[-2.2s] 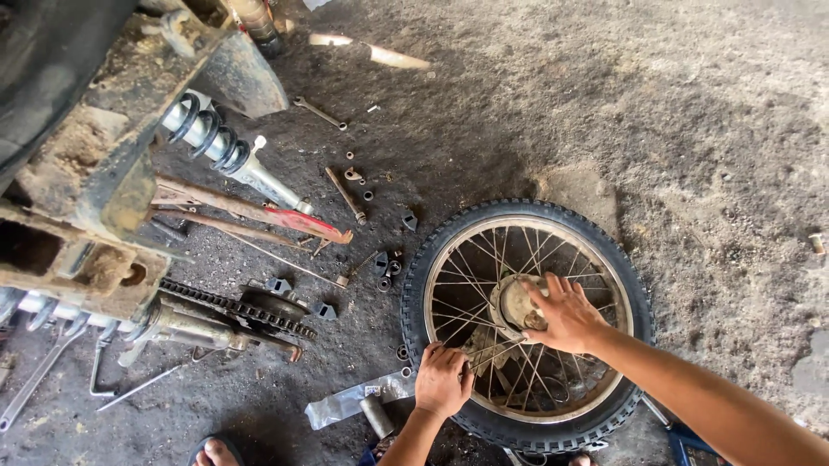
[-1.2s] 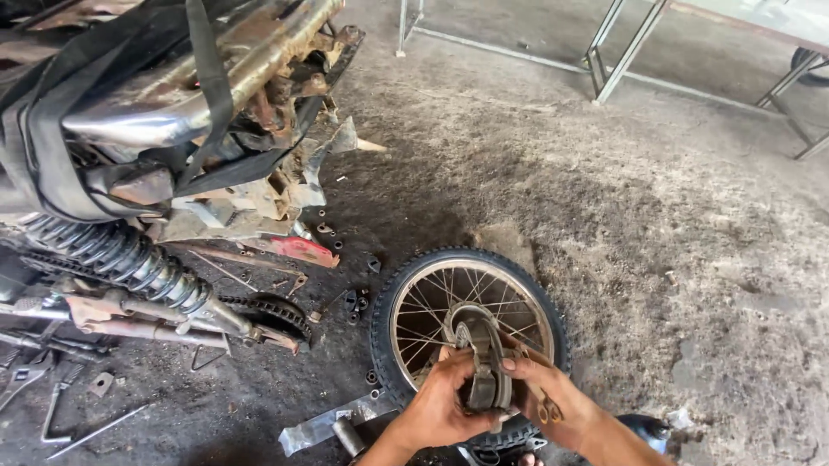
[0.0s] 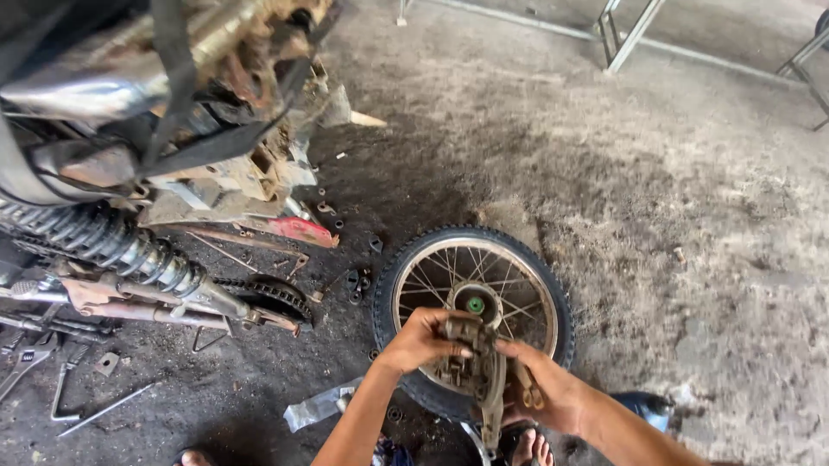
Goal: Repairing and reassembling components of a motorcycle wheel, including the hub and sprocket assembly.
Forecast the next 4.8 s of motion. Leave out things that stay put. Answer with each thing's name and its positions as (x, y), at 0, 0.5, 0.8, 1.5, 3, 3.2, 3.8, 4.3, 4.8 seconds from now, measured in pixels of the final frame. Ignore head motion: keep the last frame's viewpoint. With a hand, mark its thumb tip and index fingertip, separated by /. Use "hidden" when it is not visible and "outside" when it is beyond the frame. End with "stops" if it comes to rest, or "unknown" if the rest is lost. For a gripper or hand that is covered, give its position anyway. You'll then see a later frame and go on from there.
round metal drum brake backing plate: (479, 364) (500, 356) (500, 343) (505, 344) (509, 344) (506, 345) (516, 340) stops
curved metal brake shoe: (456, 337) (386, 326) (313, 350) (317, 369) stops
small rusty brake fragments: hidden hidden hidden (463, 334) (458, 344) (458, 341) (449, 316) (448, 318) (435, 311)
left hand: (469, 354)/(478, 320) (387, 337)/(390, 327) (324, 361)/(328, 353) (477, 340)/(479, 325) (462, 343)/(471, 334) (471, 346)/(473, 339) (460, 324)/(466, 319) (450, 310)/(454, 312) (434, 300)/(438, 304)
right hand: (497, 340)/(485, 359) (524, 317)/(484, 330) (537, 313)/(489, 324) (511, 382)/(524, 303) (532, 326)/(501, 325) (527, 323)/(505, 322) (537, 306)/(511, 315) (533, 305)/(505, 319) (536, 312)/(511, 318)

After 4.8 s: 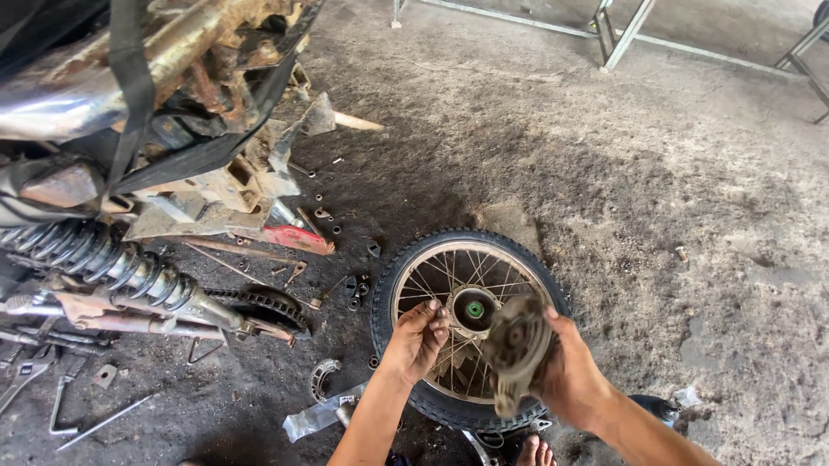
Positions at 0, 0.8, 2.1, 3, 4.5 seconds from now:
round metal drum brake backing plate: (518, 340) (517, 342) (520, 344) (525, 336) (507, 356)
small rusty brake fragments: (434, 315) (413, 304) (476, 344) (440, 332) (463, 331)
left hand: (433, 303)/(437, 307) (413, 294)/(417, 300) (482, 356)/(481, 342) (452, 334)/(457, 339) (468, 335)/(468, 325)
right hand: (535, 314)/(510, 320) (542, 301)/(512, 315) (540, 311)/(515, 315) (556, 292)/(522, 302) (539, 373)/(519, 312)

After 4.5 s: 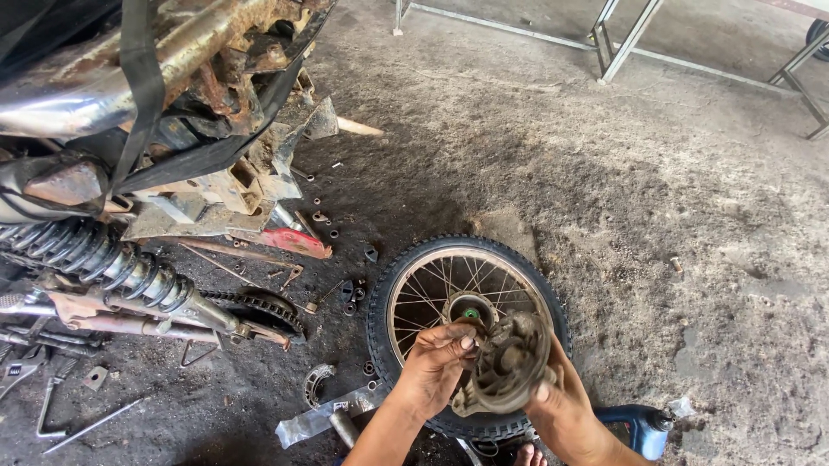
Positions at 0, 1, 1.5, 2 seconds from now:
round metal drum brake backing plate: (508, 362) (491, 381) (491, 381) (469, 337)
small rusty brake fragments: (464, 337) (460, 333) (460, 341) (435, 330)
left hand: (468, 341)/(469, 330) (469, 347)/(472, 331) (474, 354)/(475, 332) (446, 334)/(448, 324)
right hand: (540, 379)/(520, 319) (478, 451)/(505, 337) (487, 444)/(508, 325) (489, 330)/(486, 341)

